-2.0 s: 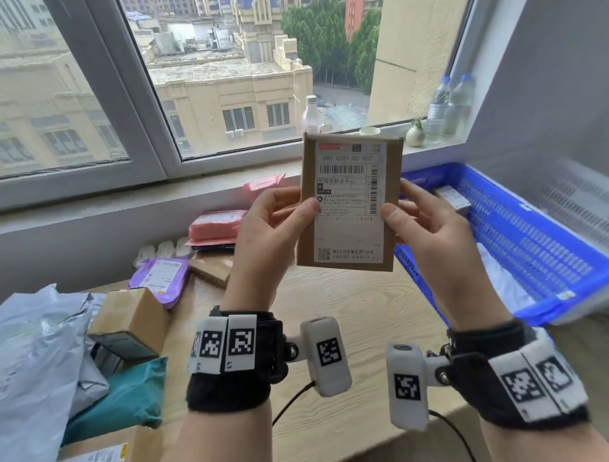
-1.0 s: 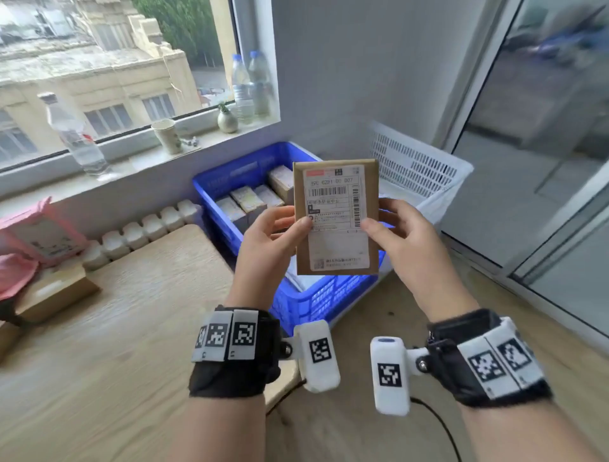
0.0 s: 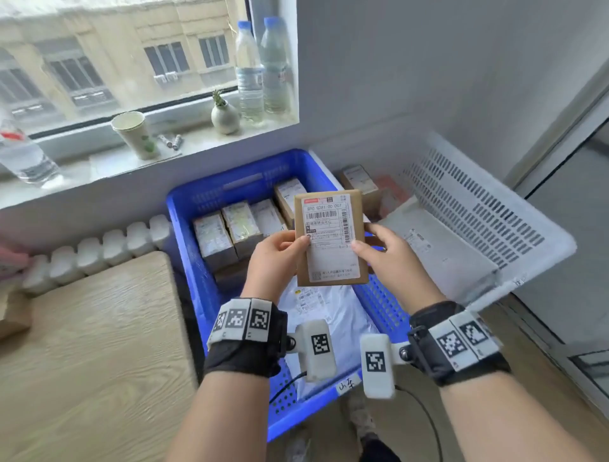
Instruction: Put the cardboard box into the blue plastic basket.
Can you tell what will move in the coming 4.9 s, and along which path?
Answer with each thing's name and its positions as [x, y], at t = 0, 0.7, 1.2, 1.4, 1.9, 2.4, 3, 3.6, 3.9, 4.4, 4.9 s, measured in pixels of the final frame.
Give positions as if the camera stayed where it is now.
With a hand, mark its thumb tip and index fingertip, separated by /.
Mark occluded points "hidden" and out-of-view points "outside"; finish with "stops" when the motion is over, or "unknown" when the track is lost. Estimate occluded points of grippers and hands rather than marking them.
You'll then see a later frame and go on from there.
cardboard box with red-logo shipping label: [330, 238] [265, 284] [252, 295] [251, 291] [242, 295] [242, 296] [244, 296] [244, 296] [244, 296] [244, 296] hidden
left hand: [307, 236]/[311, 237] [252, 293]/[249, 293] [246, 312]/[235, 300] [244, 310]/[233, 301] [244, 313]/[244, 304] [253, 324]/[248, 306] [249, 290]/[236, 279] [166, 351]/[155, 322] outside outside outside
right hand: [351, 240]/[353, 222] [284, 280]/[275, 275] [266, 292]/[262, 293] [266, 294]/[263, 295] [260, 290]/[251, 271] [260, 298]/[247, 281] [271, 277]/[261, 264] [228, 295]/[216, 271] [140, 426]/[128, 390] outside outside

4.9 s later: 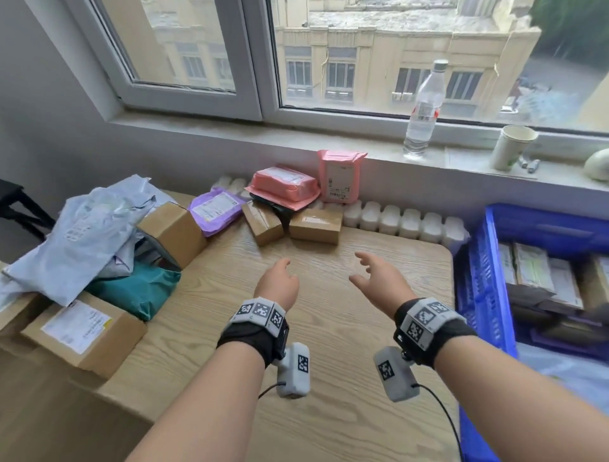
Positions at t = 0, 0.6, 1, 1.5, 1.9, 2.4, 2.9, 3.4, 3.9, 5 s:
narrow taped cardboard box with white label: [316, 225] [316, 225] [323, 234] [332, 282] [337, 334] [326, 340] [334, 342] [331, 330] [357, 278] [388, 234]
left hand: [291, 275]/[288, 256] [289, 232]/[288, 219] [290, 239]/[295, 229] [293, 287]/[294, 271] [297, 319]/[295, 317] [292, 344]/[289, 329] [304, 356]/[313, 338] [308, 350]/[313, 330] [325, 292]/[325, 272] [319, 273]/[320, 227]
right hand: [349, 275]/[356, 251] [328, 240]/[346, 229] [328, 241]/[339, 233] [349, 292]/[356, 279] [357, 331]/[366, 329] [352, 346]/[360, 332] [334, 361]/[345, 356] [340, 358]/[338, 337] [368, 310]/[373, 282] [396, 298]/[422, 252]

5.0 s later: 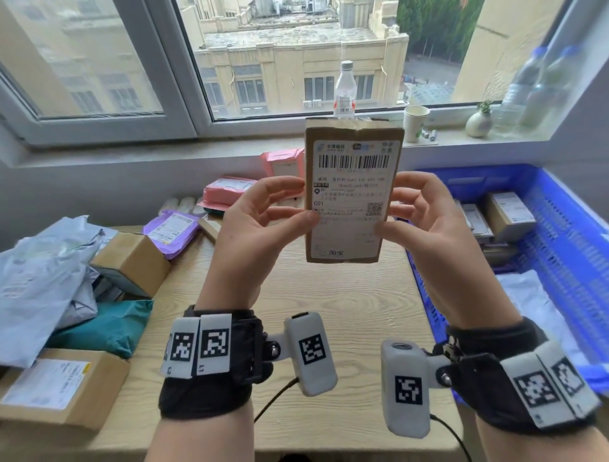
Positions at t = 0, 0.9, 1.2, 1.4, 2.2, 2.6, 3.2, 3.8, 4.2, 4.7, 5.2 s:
narrow taped cardboard box with white label: [350, 191] [342, 196] [342, 200] [358, 210] [534, 282] outside [526, 271] [458, 262] [440, 260] [434, 259] [435, 259]
left hand: [316, 218]/[306, 186] [304, 190]/[302, 185] [307, 201]/[304, 191] [329, 210]/[324, 198] [518, 281]/[498, 275] [608, 305]/[598, 292] [516, 272]/[509, 273] [456, 269]/[447, 267] [437, 275]/[422, 277] [443, 275]/[434, 269] [446, 286]/[432, 268]
right hand: [373, 225]/[382, 186] [372, 199]/[367, 189] [372, 210]/[374, 194] [380, 220]/[389, 200] [570, 297]/[570, 281] outside [550, 279]/[541, 270] [477, 272]/[464, 265] [453, 270]/[445, 261] [446, 268]/[440, 260] [448, 266]/[444, 262]

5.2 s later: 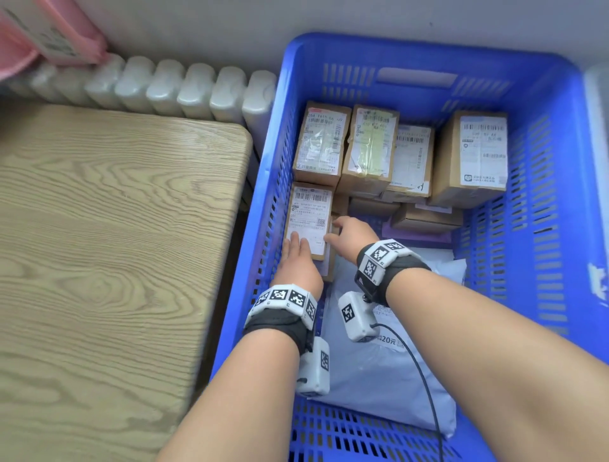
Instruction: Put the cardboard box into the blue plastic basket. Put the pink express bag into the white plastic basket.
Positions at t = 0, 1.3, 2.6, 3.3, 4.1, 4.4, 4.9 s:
narrow taped cardboard box with white label: [309, 220] [227, 412] hidden hidden hidden hidden hidden
pink express bag: [55, 29] [55, 29] [55, 29] [55, 29] [48, 12] outside outside
left hand: [298, 271]/[300, 234] [111, 400]/[109, 304] outside outside outside outside outside
right hand: [326, 235]/[334, 223] [245, 450]/[262, 383] outside outside outside/[38, 14] outside outside

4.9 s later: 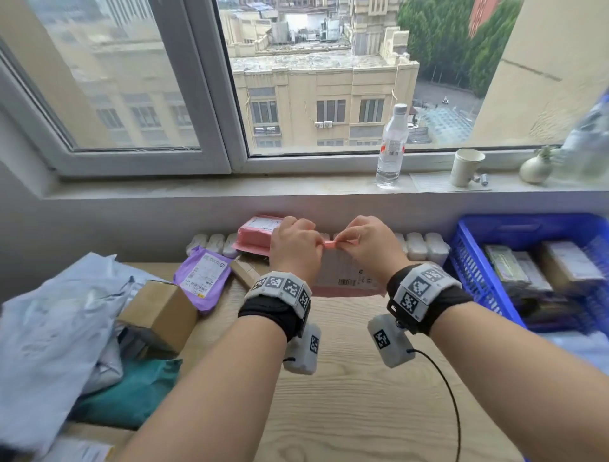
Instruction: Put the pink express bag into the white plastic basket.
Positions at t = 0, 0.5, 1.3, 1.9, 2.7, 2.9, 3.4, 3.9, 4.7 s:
pink express bag: [341, 270] [307, 249] [263, 235] [258, 214] [277, 204] [260, 208] [263, 219] [240, 181] [525, 391]
left hand: [322, 236]/[325, 238] [267, 247]/[270, 246] [203, 216]/[212, 216] [165, 201]/[186, 188] [190, 228]/[202, 228] [176, 208]/[182, 222] [185, 209]/[185, 227] [153, 217]/[166, 205] [464, 362]/[463, 370]
right hand: [336, 240]/[332, 242] [342, 240]/[356, 220] [313, 241]/[307, 237] [335, 178]/[338, 165] [361, 160]/[350, 161] [329, 178]/[336, 152] [333, 213]/[323, 197] [320, 233]/[323, 222] outside

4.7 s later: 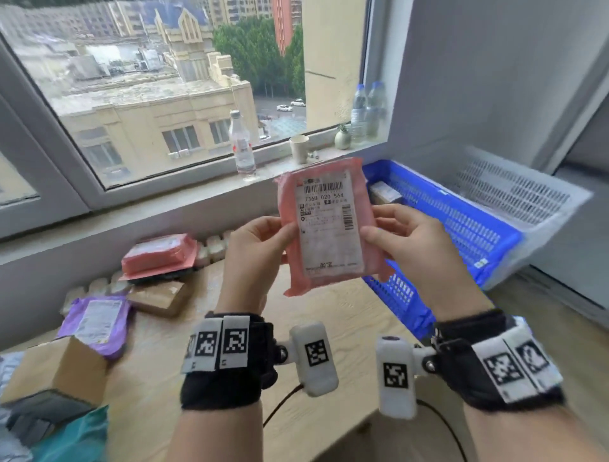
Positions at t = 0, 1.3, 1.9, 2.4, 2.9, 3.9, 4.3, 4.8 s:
pink express bag: [328, 226] [584, 156] [534, 149] [491, 154] [456, 169] [437, 191] [436, 192] [447, 179]
left hand: [298, 225]/[300, 230] [559, 166]/[557, 166] [518, 160]/[513, 161] [479, 165]/[477, 167] [442, 173]/[433, 171] [431, 180]/[420, 178] [431, 179]/[420, 177] [435, 179]/[425, 173]
right hand: [364, 230]/[361, 212] [580, 178]/[584, 164] [538, 163]/[532, 156] [496, 162]/[497, 166] [461, 172]/[461, 177] [436, 197]/[425, 192] [437, 199]/[425, 192] [458, 186]/[442, 177]

